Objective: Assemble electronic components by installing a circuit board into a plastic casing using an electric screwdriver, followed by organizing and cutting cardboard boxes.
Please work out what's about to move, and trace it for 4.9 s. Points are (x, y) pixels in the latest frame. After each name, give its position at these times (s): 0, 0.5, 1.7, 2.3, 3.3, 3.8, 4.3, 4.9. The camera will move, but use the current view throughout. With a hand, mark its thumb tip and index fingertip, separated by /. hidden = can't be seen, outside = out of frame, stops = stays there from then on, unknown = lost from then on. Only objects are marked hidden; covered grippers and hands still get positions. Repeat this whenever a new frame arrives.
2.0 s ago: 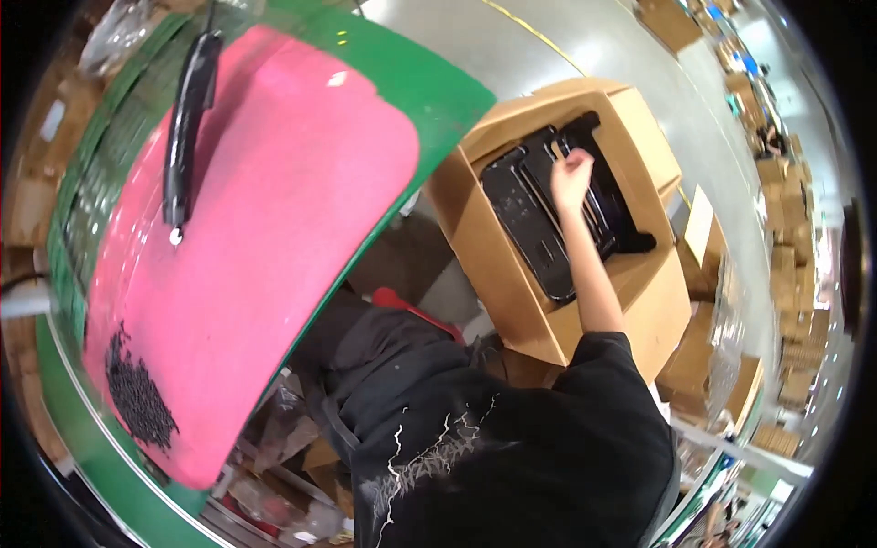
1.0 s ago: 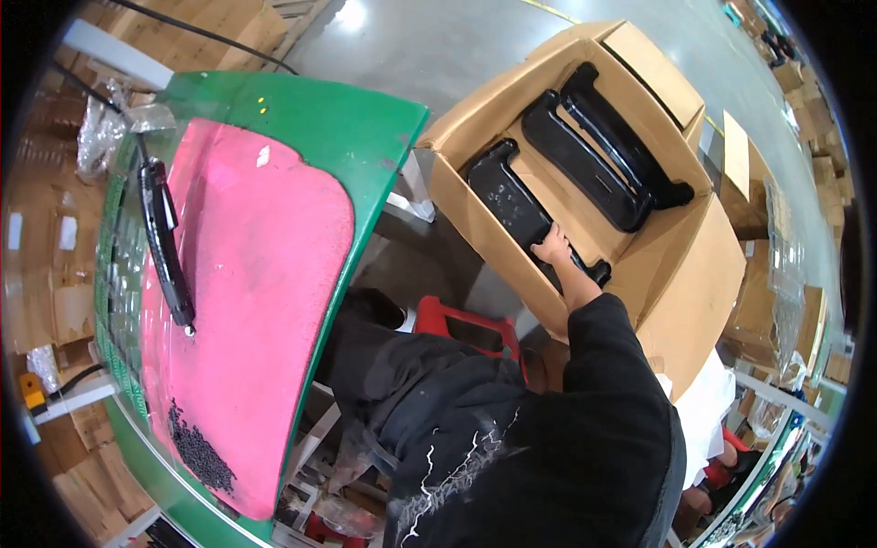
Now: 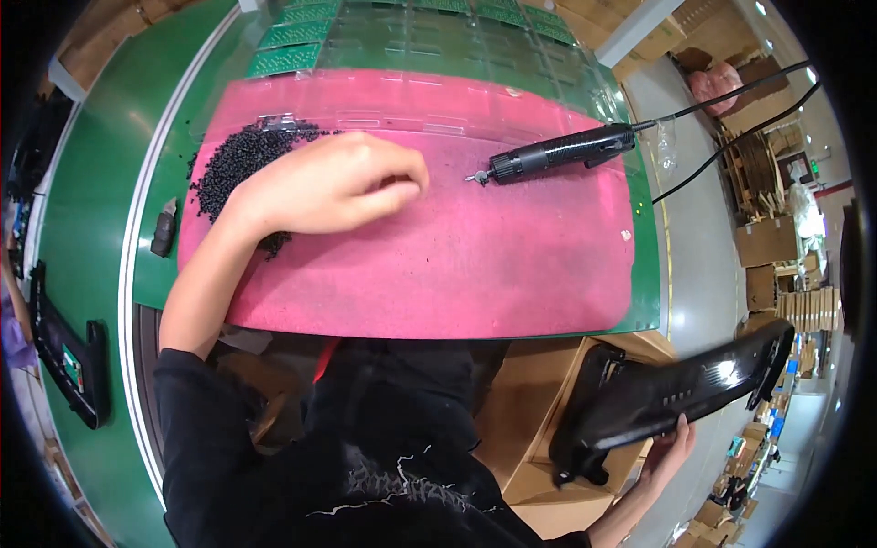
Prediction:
black plastic casing: (678, 392) (438, 263) (426, 271) stops
green circuit board: (285, 59) (285, 59) (462, 104) (408, 309) (408, 252) stops
left hand: (406, 198)/(407, 190) (388, 210)/(391, 174) (385, 206)/(389, 91) (353, 334)/(383, 260) (351, 286)/(350, 226) (355, 286)/(353, 223) (359, 289)/(356, 225) (357, 286)/(364, 214)
right hand: (680, 415)/(680, 405) (521, 355)/(518, 373) (389, 156)/(473, 6) (473, 318)/(480, 295) (467, 286)/(469, 235) (469, 285)/(468, 235) (472, 288)/(471, 232) (477, 289)/(475, 221)

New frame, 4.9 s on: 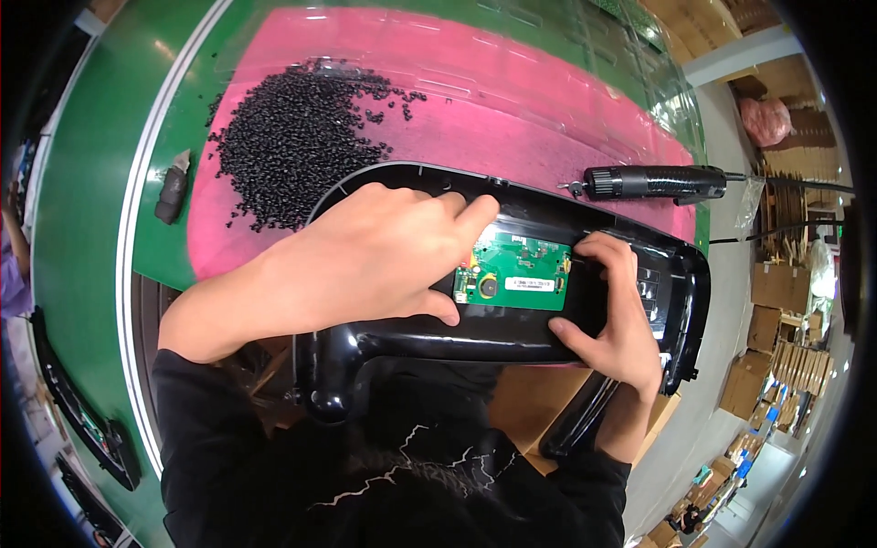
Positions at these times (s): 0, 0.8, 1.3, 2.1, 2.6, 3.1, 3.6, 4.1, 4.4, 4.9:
black electric screwdriver: (654, 182) (671, 144) (691, 270) (705, 389) (716, 326) (707, 299) (704, 276) (688, 351) (700, 348) (687, 351)
handful of small black screws: hidden (381, 111) (533, 223) (527, 249) hidden hidden hidden (519, 268) (527, 256) hidden
left hand: (441, 305)/(467, 216) (372, 118)/(383, 102) (514, 228)/(529, 210) (501, 259)/(512, 234) (489, 271)/(486, 252) (473, 273)/(476, 260) (466, 264)/(461, 253) (495, 279)/(505, 256) (503, 251)/(514, 238) (508, 267)/(515, 265)
right hand: (567, 320)/(588, 248) (707, 121)/(698, 101) (817, 311)/(793, 236) (746, 529)/(786, 412) (787, 390)/(751, 291) (781, 337)/(722, 255) (761, 298)/(699, 226) (774, 482)/(794, 370) (778, 491)/(806, 375) (775, 468)/(794, 376)

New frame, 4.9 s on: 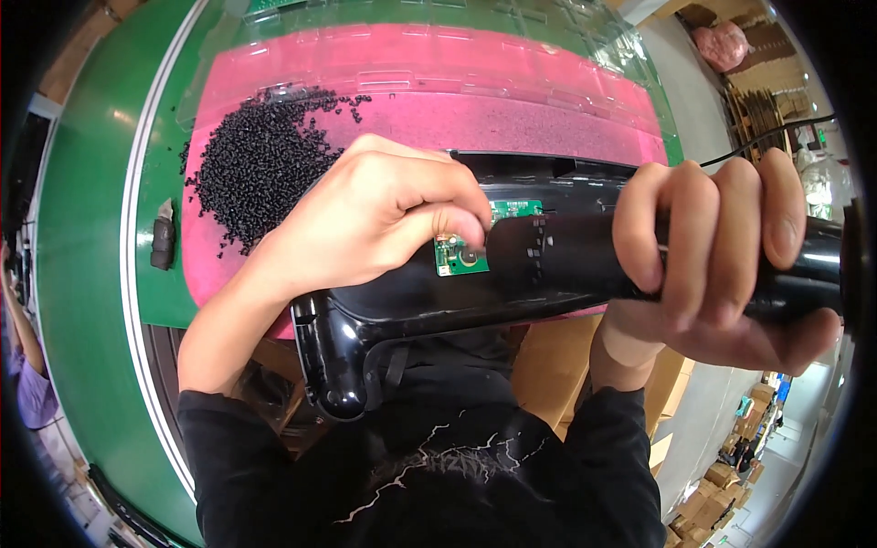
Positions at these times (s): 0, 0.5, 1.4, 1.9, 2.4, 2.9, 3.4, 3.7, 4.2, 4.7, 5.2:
black electric screwdriver: (665, 258) (623, 205) (610, 170) (666, 277) (658, 290) (619, 288) (611, 278) (659, 286) (690, 292) (681, 257) (679, 246)
handful of small black screws: hidden hidden hidden (490, 228) (485, 230) (479, 216) (473, 204) (484, 226) hidden hidden hidden
left hand: (472, 227)/(478, 225) (442, 149)/(446, 140) (444, 173)/(440, 152) (462, 220)/(471, 203) (465, 223)/(468, 208) (460, 176)/(431, 173) (456, 212)/(461, 191) (458, 226)/(462, 209) (473, 280)/(490, 164) (422, 144)/(414, 118) (406, 159)/(401, 137)
right hand: (802, 358)/(787, 247) (738, 225)/(604, 147) (640, 197)/(525, 129) (790, 424)/(783, 276) (760, 456)/(749, 287) (671, 432)/(601, 256) (638, 429)/(566, 246) (772, 442)/(762, 286) (793, 400)/(768, 268) (758, 300)/(692, 218) (728, 345)/(670, 213)

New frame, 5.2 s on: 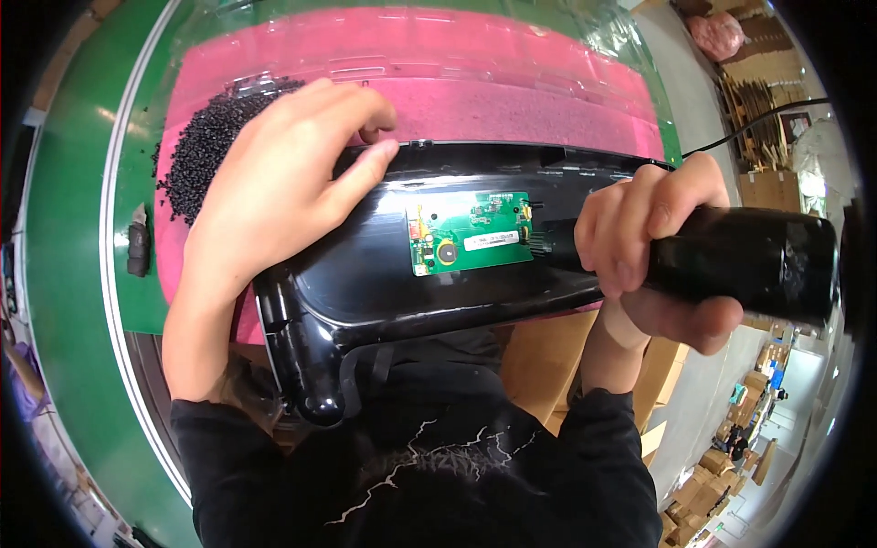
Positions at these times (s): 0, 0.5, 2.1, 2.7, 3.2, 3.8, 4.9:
black plastic casing: (466, 240) (467, 237) (67, 321) (98, 442) stops
black plastic casing: hidden hidden (623, 367) (581, 343) (590, 328) (685, 341) (519, 254)
black electric screwdriver: (682, 251) (684, 205) (621, 110) stops
left hand: (380, 151)/(374, 127) (390, 163)/(390, 133) (54, 401)/(53, 385) (43, 336)/(36, 321) (454, 147)/(444, 133) (459, 99)/(457, 57) (449, 168)/(446, 154)
right hand: (733, 372)/(676, 215) (750, 221)/(696, 172) (561, 361)/(573, 360) (559, 351)/(557, 354) (572, 377)/(572, 384) (678, 388)/(683, 374) outside

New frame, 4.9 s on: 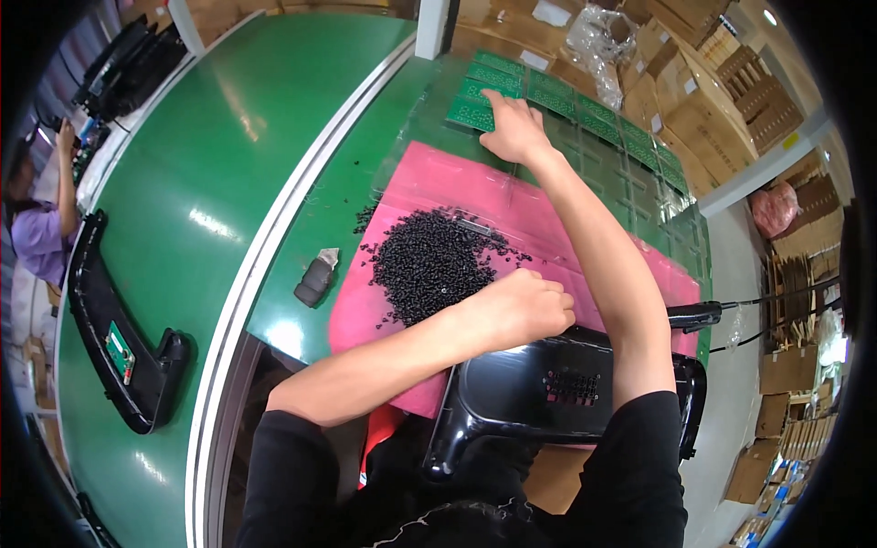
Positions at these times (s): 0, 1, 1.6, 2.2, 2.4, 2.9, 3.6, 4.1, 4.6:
black plastic casing: (565, 390) (536, 376) stops
green circuit board: (477, 114) (573, 406) (551, 372) (545, 369) stops
black electric screwdriver: (681, 316) (681, 316) (681, 316) (681, 316) (681, 316) (681, 316) (681, 316) (670, 295) (656, 378)
handful of small black screws: hidden hidden hidden hidden hidden hidden hidden (467, 258) (559, 342)
left hand: (550, 328)/(552, 318) (519, 400)/(565, 361) (488, 383)/(514, 338) (490, 376)/(517, 335) (492, 377)/(516, 335) (495, 377)/(519, 335) (468, 258)/(472, 242) (456, 256)/(467, 246) (544, 343)/(555, 332)
right hand: (488, 135)/(488, 86) (612, 401)/(615, 392) (575, 403)/(598, 367) (569, 399)/(591, 364) (572, 398)/(592, 364) (573, 399)/(592, 363) (713, 317)/(714, 307) (693, 270)/(680, 254) (737, 388)/(717, 343)

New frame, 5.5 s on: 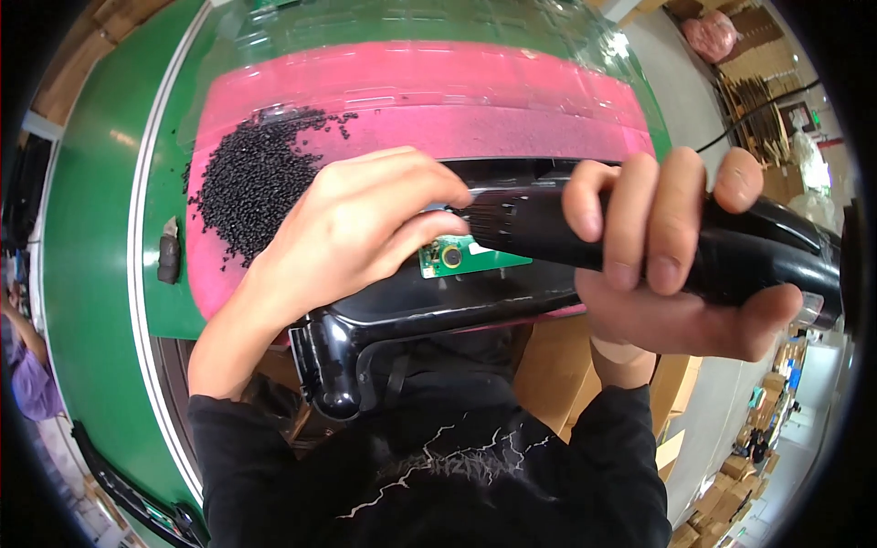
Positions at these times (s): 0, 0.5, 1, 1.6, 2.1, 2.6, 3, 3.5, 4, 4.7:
black electric screwdriver: (651, 240) (673, 209) (657, 198) (644, 193) (649, 259) (640, 235) (605, 209) (565, 158) (651, 230) (648, 252)
handful of small black screws: (463, 214) hidden hidden hidden (467, 231) hidden hidden hidden (467, 220) hidden
left hand: (448, 224)/(454, 194) (431, 206)/(443, 190) (440, 260)/(436, 240) (416, 255)/(419, 245) (454, 248)/(459, 228) (432, 184)/(428, 172) (418, 139)/(402, 147) (419, 149)/(412, 134) (443, 227)/(446, 204) (434, 196)/(442, 187)
right hand: (794, 346)/(760, 194) (764, 225)/(685, 144) (730, 180)/(643, 130) (732, 217)/(633, 137) (784, 374)/(764, 245) (762, 345)/(690, 183) (684, 246)/(567, 141) (495, 169)/(451, 118) (797, 353)/(739, 187) (767, 355)/(685, 209)

